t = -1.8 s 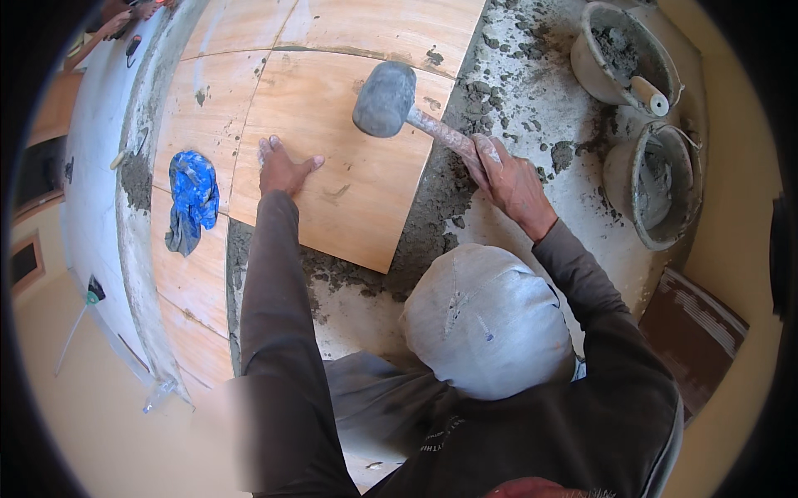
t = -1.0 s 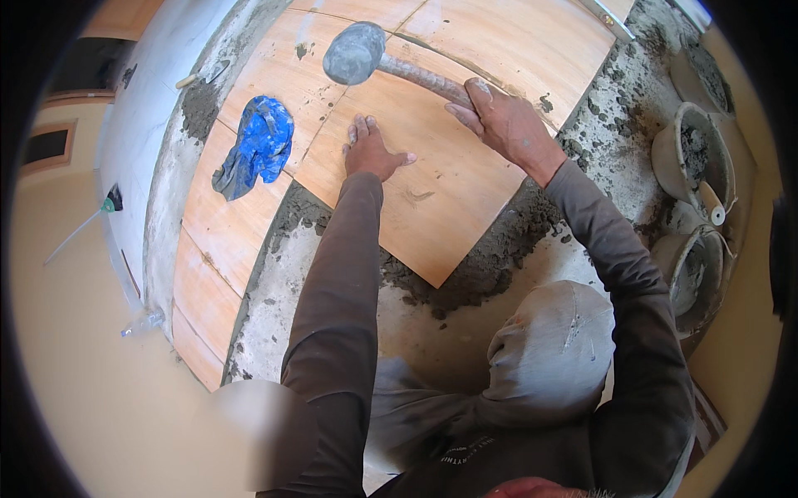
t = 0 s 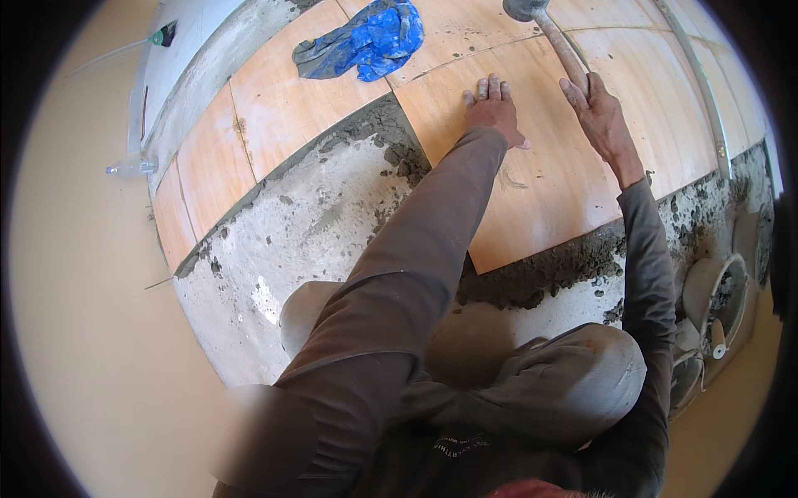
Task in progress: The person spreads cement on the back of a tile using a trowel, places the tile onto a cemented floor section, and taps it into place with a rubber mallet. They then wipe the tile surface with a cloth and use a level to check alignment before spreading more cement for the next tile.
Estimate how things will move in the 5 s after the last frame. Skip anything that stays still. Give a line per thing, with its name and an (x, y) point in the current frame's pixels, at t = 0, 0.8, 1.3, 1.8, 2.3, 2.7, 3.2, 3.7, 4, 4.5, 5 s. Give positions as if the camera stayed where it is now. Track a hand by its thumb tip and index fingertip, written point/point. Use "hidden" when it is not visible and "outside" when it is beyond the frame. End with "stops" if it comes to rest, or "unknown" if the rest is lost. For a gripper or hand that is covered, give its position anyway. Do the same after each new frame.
rubber mallet with wooden handle: (541, 19) (411, 50) (402, 61) (577, 77) (630, 123) (654, 169) (667, 236) (677, 257) (669, 249) (637, 325) (636, 327)
left hand: (524, 145)/(501, 83) (535, 143)/(507, 86) (531, 149)/(509, 97) (520, 140)/(495, 82) (511, 138)/(487, 80) (503, 131)/(478, 75) (526, 177)/(524, 128) (533, 199)/(530, 142) (537, 200)/(536, 143) (416, 74)/(416, 42) (369, 42)/(344, 25)
right hand: (563, 81)/(582, 90) (490, 77)/(505, 59) (474, 88)/(489, 73) (578, 159)/(587, 164) (608, 200)/(622, 201) (618, 228)/(622, 232) (624, 284)/(606, 287) (643, 273)/(624, 277) (629, 264)/(609, 271) (598, 361)/(609, 355) (649, 294)/(657, 282)

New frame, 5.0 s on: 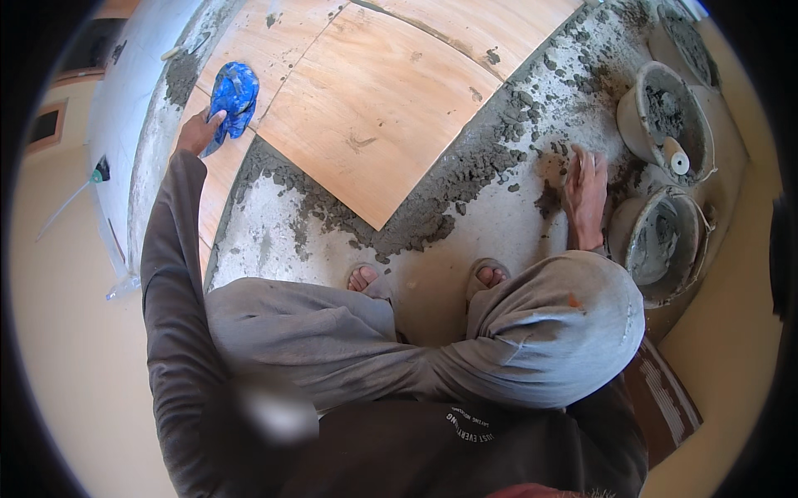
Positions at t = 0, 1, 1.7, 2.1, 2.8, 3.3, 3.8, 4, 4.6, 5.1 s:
blue cement-stained cloth: (231, 102) (484, 43) outside outside (258, 51) (321, 16) (373, 39) (416, 56) (241, 41) (241, 68)
left hand: (223, 110)/(206, 107) (498, 79)/(518, 48) outside outside (287, 29)/(270, 21) (350, 15)/(348, 5) (411, 39)/(407, 38) (460, 67)/(455, 66) (282, 28)/(253, 4) (379, 109)/(373, 78)
right hand: (574, 162)/(575, 146) (585, 98)/(598, 91) (586, 102)/(597, 92) (586, 100)/(599, 91) (586, 100)/(598, 91) (585, 102)/(597, 89) (584, 102)/(597, 91) (585, 100)/(597, 89) (576, 96)/(589, 85) (591, 102)/(601, 92)

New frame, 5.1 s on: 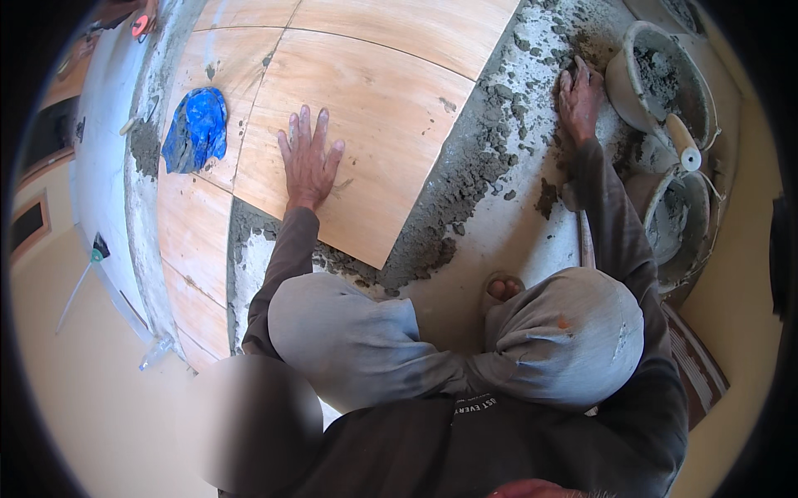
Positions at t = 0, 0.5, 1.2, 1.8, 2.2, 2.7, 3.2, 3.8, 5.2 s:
rubber mallet with wooden handle: (580, 208) (580, 208) (584, 206) (612, 209) (617, 136) (464, 35) (608, 192) (618, 169) outside
left hand: (341, 143)/(325, 111) (324, 147)/(306, 118) (307, 189)/(274, 173) (291, 117)/(262, 104) (296, 122)/(271, 101) (296, 123)/(271, 102) (292, 123)/(268, 101) (289, 124)/(265, 103) (298, 125)/(271, 103)
right hand: (565, 71)/(573, 56) (580, 232)/(595, 214) (588, 202)/(586, 159) (633, 190)/(640, 145) (646, 120)/(657, 116) (512, 29)/(549, 23) (650, 193)/(648, 198) (649, 167)/(649, 172) outside

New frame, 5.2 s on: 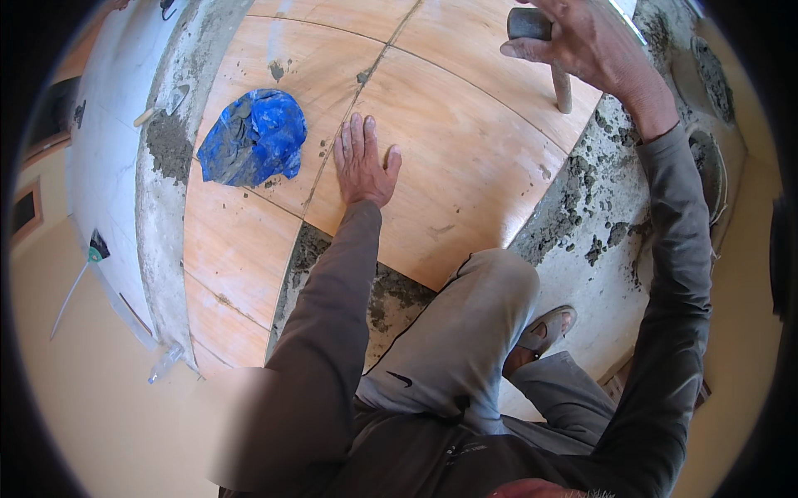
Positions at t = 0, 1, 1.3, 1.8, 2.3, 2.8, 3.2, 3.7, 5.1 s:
rubber mallet with wooden handle: (549, 44) (403, 16) (432, 59) (438, 59) (398, 52) (551, 66) (511, 8) hidden (406, 27)
right hand: (525, 43)/outside (432, 63)/(449, 60) (454, 108)/(471, 112) (434, 100)/(455, 108) (433, 96)/(457, 98) (587, 115)/(601, 109) (530, 54)/(544, 62) (450, 15)/(462, 4) (441, 100)/(466, 100)

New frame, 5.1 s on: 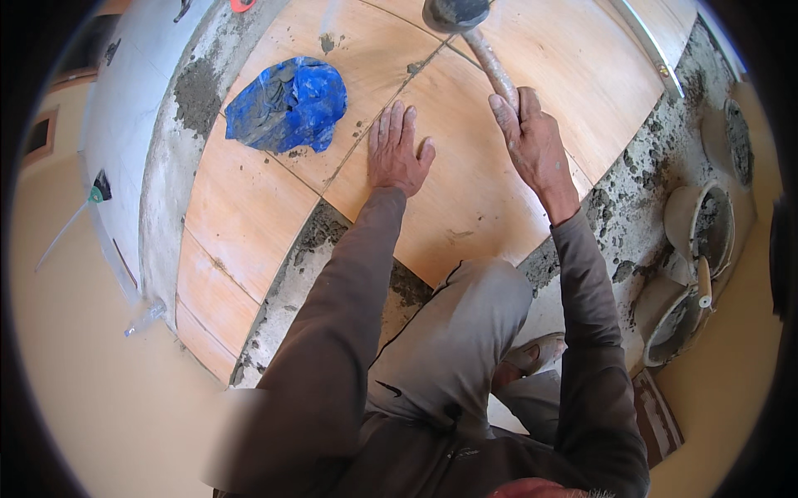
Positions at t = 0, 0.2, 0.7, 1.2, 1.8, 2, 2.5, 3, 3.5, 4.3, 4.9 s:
rubber mallet with wooden handle: (470, 34) (463, 68) (465, 104) (492, 118) (540, 135) (541, 137) (544, 141) (532, 136) stops
blue cement-stained cloth: (287, 107) (287, 107) (287, 107) (287, 107) (285, 102) (320, 80) (481, 52) (425, 8) (398, 30) (345, 40) (397, 29)
left hand: (428, 143)/(410, 109) (431, 144)/(412, 110) (433, 147)/(415, 114) (431, 145)/(414, 112) (326, 101)/(303, 80) (348, 79)/(331, 50) (497, 92)/(501, 67) (468, 10)/outside (424, 75)/(434, 55) (417, 40)/(418, 17) (457, 55)/(462, 32)
right hand: (489, 111)/(510, 116) (488, 123)/(509, 126) (486, 153)/(505, 158) (483, 181)/(492, 189) (492, 178)/(498, 182) (495, 179)/(500, 184) (497, 182)/(501, 187) (488, 185)/(494, 186) stops

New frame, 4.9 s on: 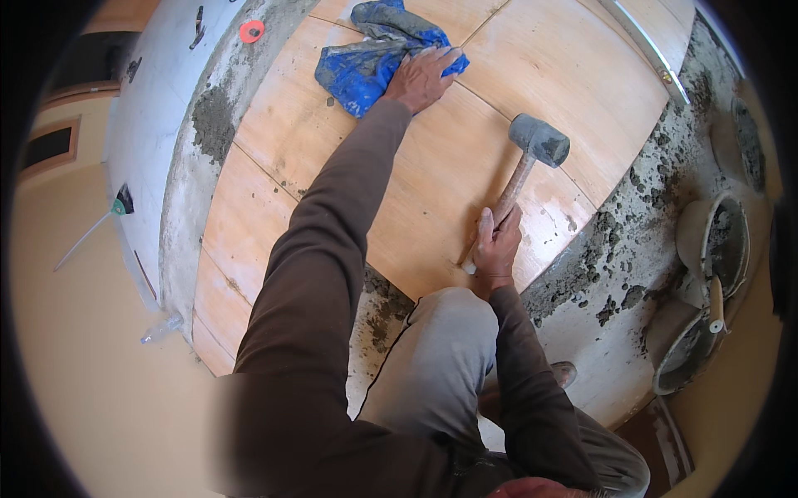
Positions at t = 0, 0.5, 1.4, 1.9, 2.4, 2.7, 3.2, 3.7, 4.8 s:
rubber mallet with wooden handle: (530, 156) (524, 154) (523, 151) (532, 155) (513, 160) (514, 159) (499, 173) (500, 165) (534, 159)
blue cement-stained cloth: (384, 57) (378, 67) (277, 142) (356, 73) (357, 85) (433, 13) (447, 5) (422, 5) (418, 118)
left hand: (448, 78)/(451, 53) (447, 77)/(449, 52) (324, 132)/(313, 110) (412, 71)/(409, 45) (423, 98)/(421, 64) (509, 24)/(507, 1) (524, 20)/outside (488, 27)/(485, 3) (478, 97)/(482, 73)
right hand: (484, 209)/(495, 206) (481, 208)/(490, 208) (483, 208)/(492, 206) (485, 210)/(494, 211) (475, 217)/(490, 206) (474, 221)/(492, 210) (464, 224)/(488, 210) (464, 221)/(487, 209) (485, 206)/(501, 198)

